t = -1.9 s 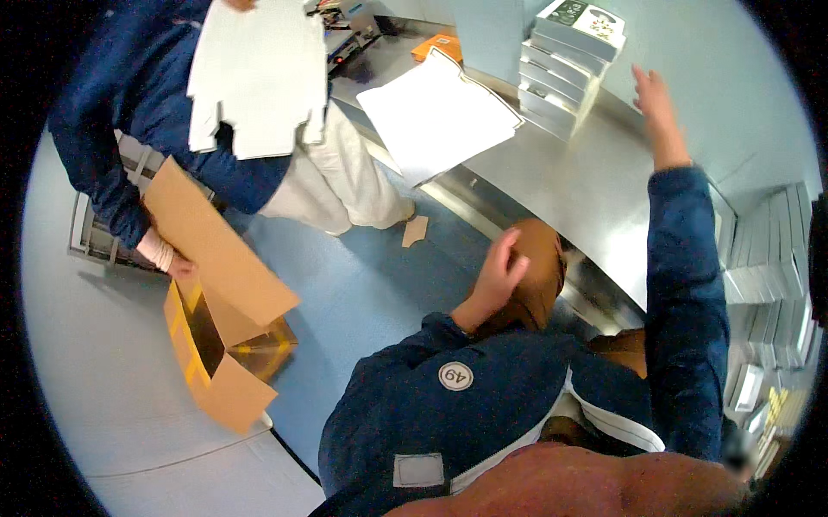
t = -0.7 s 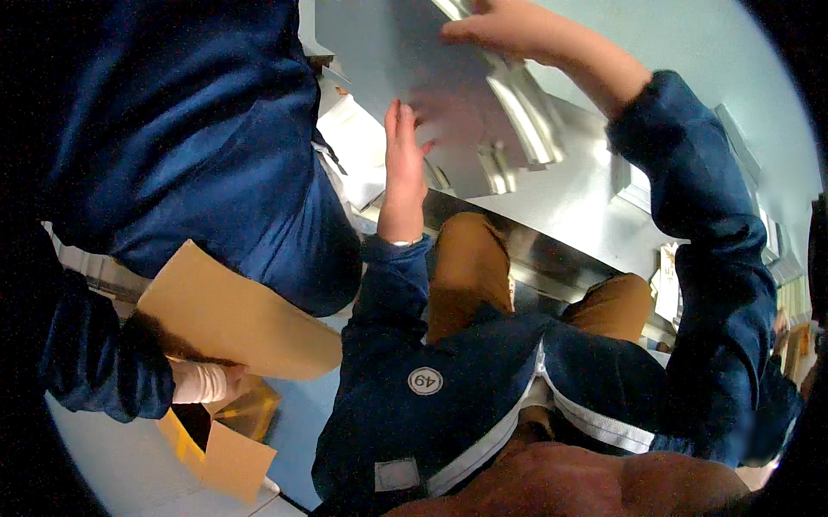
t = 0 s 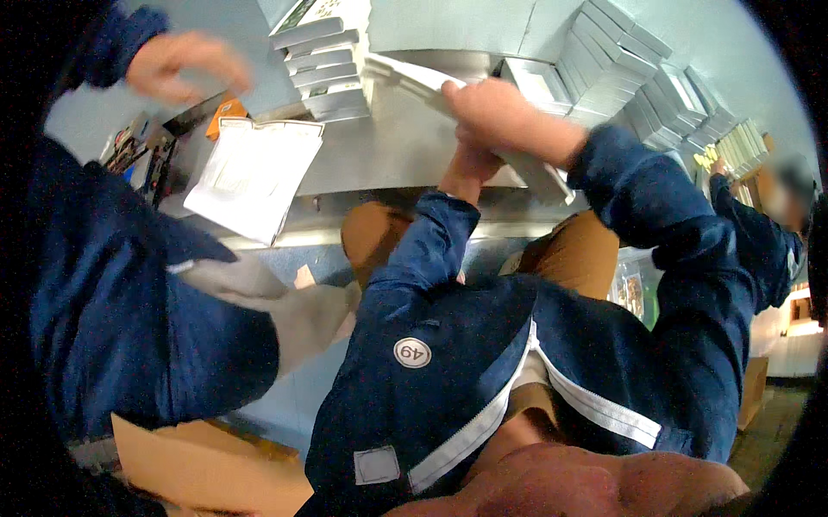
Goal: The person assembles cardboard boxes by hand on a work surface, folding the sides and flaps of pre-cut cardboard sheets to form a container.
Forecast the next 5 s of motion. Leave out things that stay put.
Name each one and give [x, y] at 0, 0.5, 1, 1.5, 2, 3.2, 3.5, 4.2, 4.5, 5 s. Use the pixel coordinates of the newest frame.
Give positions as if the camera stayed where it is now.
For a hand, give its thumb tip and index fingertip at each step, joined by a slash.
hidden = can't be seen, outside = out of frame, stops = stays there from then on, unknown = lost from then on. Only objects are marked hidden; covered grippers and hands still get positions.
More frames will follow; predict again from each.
stack of flat white cardboard blanks: [472, 116] [474, 142] [460, 145] [445, 158] [445, 161] [410, 142] stops
white die-cut cardboard box blank: hidden hidden hidden [450, 163] [453, 164] [470, 173] [465, 162] [459, 167] [464, 162] [464, 161]
left hand: [460, 109]/[481, 106] [431, 162]/[442, 157] [400, 159]/[409, 167] [394, 162]/[396, 163] [391, 156]/[386, 146] [464, 146]/[439, 147] [469, 176]/[451, 150] [448, 173]/[445, 149] [454, 170]/[447, 147] [438, 152]/[424, 146]
right hand: [464, 122]/[458, 96] [435, 187]/[428, 150] [413, 206]/[415, 183] [511, 162]/[528, 162] [517, 165]/[532, 160] [510, 129]/[487, 145] [481, 147]/[484, 138] [463, 165]/[471, 149] [468, 157]/[481, 141] [446, 153]/[440, 155]

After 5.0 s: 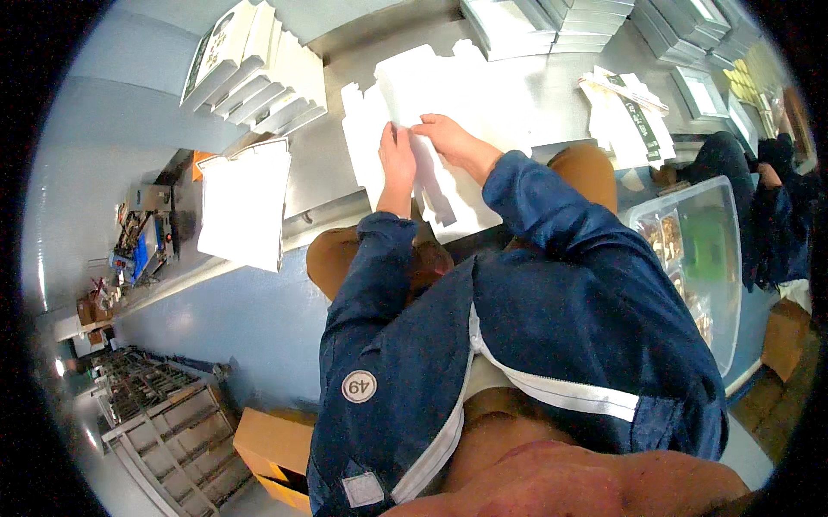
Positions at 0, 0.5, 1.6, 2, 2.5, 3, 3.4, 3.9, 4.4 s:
left hand: [402, 130]/[389, 123] [391, 134]/[380, 132] [398, 138]/[379, 117] [414, 136]/[422, 107] [443, 138]/[473, 114] [454, 124]/[455, 102] [462, 120]/[448, 97] [462, 123]/[459, 102] [465, 97]/[467, 104]
right hand: [407, 132]/[406, 131] [408, 148]/[417, 157] [512, 127]/[526, 111] [476, 150]/[463, 120] [512, 144]/[500, 113] [491, 151]/[492, 121] [471, 141]/[491, 120] [466, 124]/[485, 114] [467, 122]/[473, 117]

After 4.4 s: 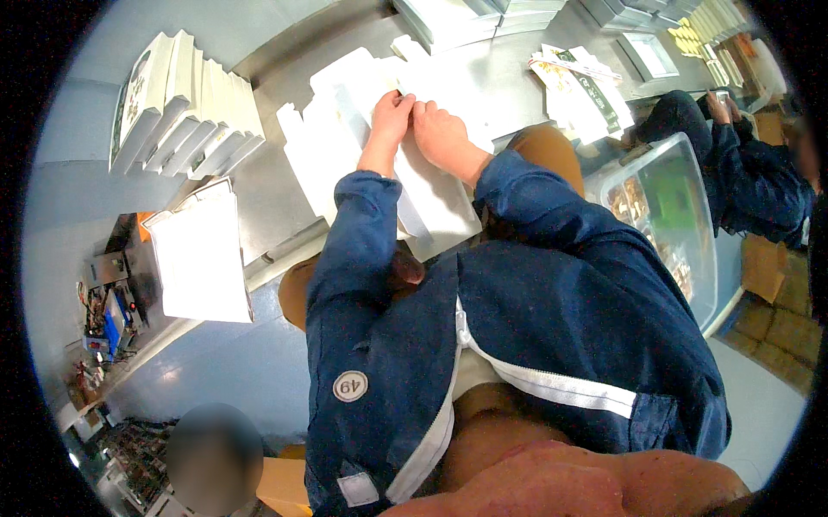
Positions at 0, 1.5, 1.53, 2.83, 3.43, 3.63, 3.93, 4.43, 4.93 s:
left hand: [411, 94]/[413, 101] [355, 146]/[340, 138] [356, 145]/[341, 137] [359, 136]/[326, 112] [361, 169]/[367, 167] [375, 211]/[383, 187] [402, 229]/[394, 197] [379, 176]/[371, 176] [376, 178]/[369, 179]
right hand: [418, 121]/[423, 114] [423, 116]/[426, 114] [421, 116]/[424, 114] [419, 125]/[405, 99] [461, 163]/[445, 162] [467, 167]/[448, 163] [468, 182]/[447, 171] [414, 160]/[417, 153] [409, 156]/[410, 154]

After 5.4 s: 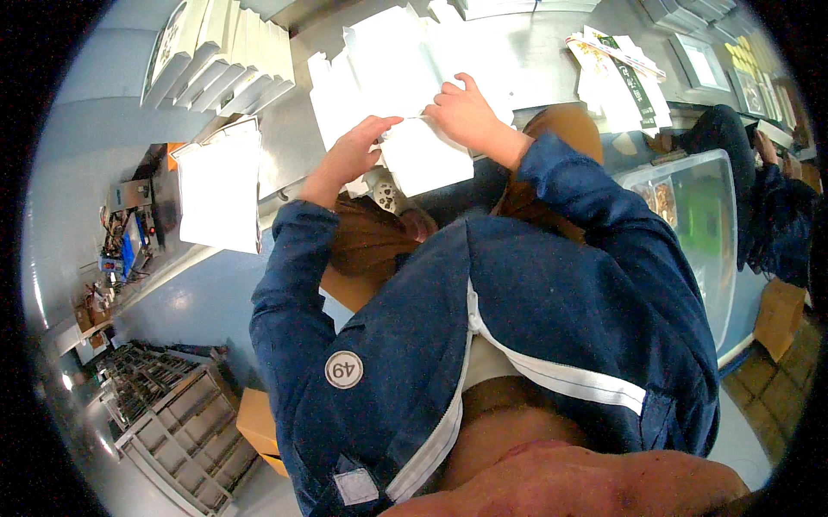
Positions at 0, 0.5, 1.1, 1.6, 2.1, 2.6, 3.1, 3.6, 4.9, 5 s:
left hand: [380, 149]/[401, 119] [386, 156]/[390, 148] [390, 152]/[409, 111] [388, 149]/[420, 119] [387, 150]/[420, 118] [386, 148]/[411, 114] [392, 156]/[398, 130] [399, 149]/[402, 131] [394, 149]/[398, 136] [392, 149]/[395, 135]
right hand: [437, 115]/[437, 115] [430, 119]/[431, 109] [433, 116]/[424, 93] [459, 159]/[437, 132] [468, 159]/[447, 148] [444, 156]/[440, 150] [440, 142]/[438, 143] [434, 139]/[432, 140] [462, 112]/[453, 105] [458, 108]/[450, 100]

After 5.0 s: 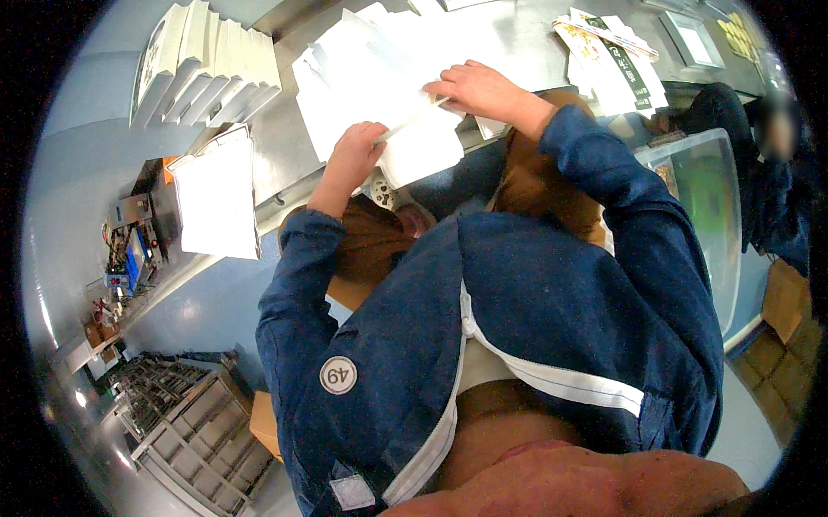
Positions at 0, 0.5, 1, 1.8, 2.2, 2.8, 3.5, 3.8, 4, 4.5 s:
left hand: [382, 146]/[385, 132] [384, 129]/[377, 121] [384, 113]/[375, 102] [399, 127]/[391, 112] [403, 127]/[397, 122] [406, 127]/[398, 121] [405, 142]/[398, 136] [389, 142]/[394, 132] [374, 135]/[387, 124] [374, 129]/[390, 123]
right hand: [446, 100]/[437, 92] [433, 97]/[441, 91] [426, 97]/[442, 92] [416, 110]/[410, 105] [413, 122]/[411, 114] [424, 109]/[426, 107] [439, 119]/[436, 113] [421, 135]/[413, 128] stops

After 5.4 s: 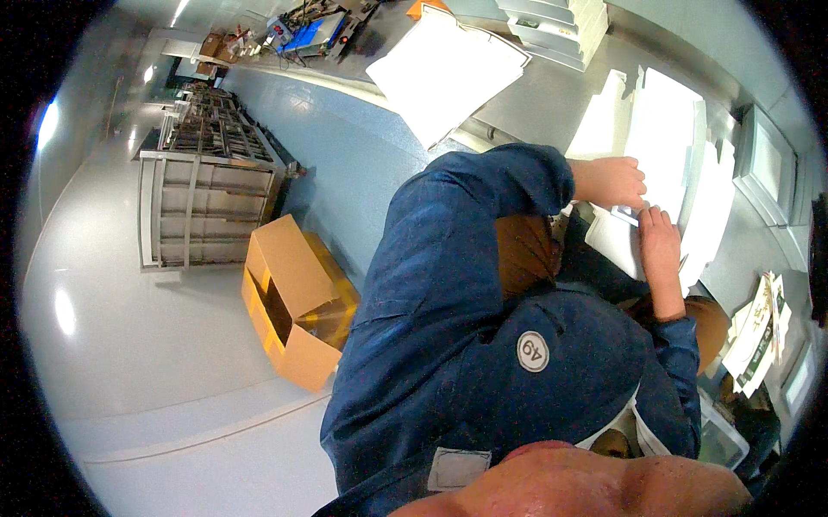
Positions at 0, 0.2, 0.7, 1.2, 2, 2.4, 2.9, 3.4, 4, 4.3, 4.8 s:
white die-cut cardboard box blank: [660, 162] [657, 163] [658, 171] [664, 174] [665, 178] [667, 177] [666, 182] [658, 184] [657, 187] [655, 193] [656, 197]
left hand: [624, 202]/[629, 204] [619, 203]/[627, 205] [624, 213]/[627, 210] [636, 223]/[637, 219] [636, 220]/[640, 218] [640, 231]/[640, 224] [639, 236]/[639, 227] [631, 228]/[637, 220] [631, 228]/[643, 229] [627, 229]/[636, 233] [624, 232]/[636, 232]
right hand: [644, 227]/[645, 214] [642, 226]/[643, 213] [652, 230]/[653, 223] [655, 231]/[655, 226] [668, 246]/[663, 224] [671, 249]/[662, 226] [666, 250]/[661, 230] [660, 244]/[653, 226] [663, 252]/[656, 238] [661, 254]/[653, 239] [652, 254]/[651, 242]

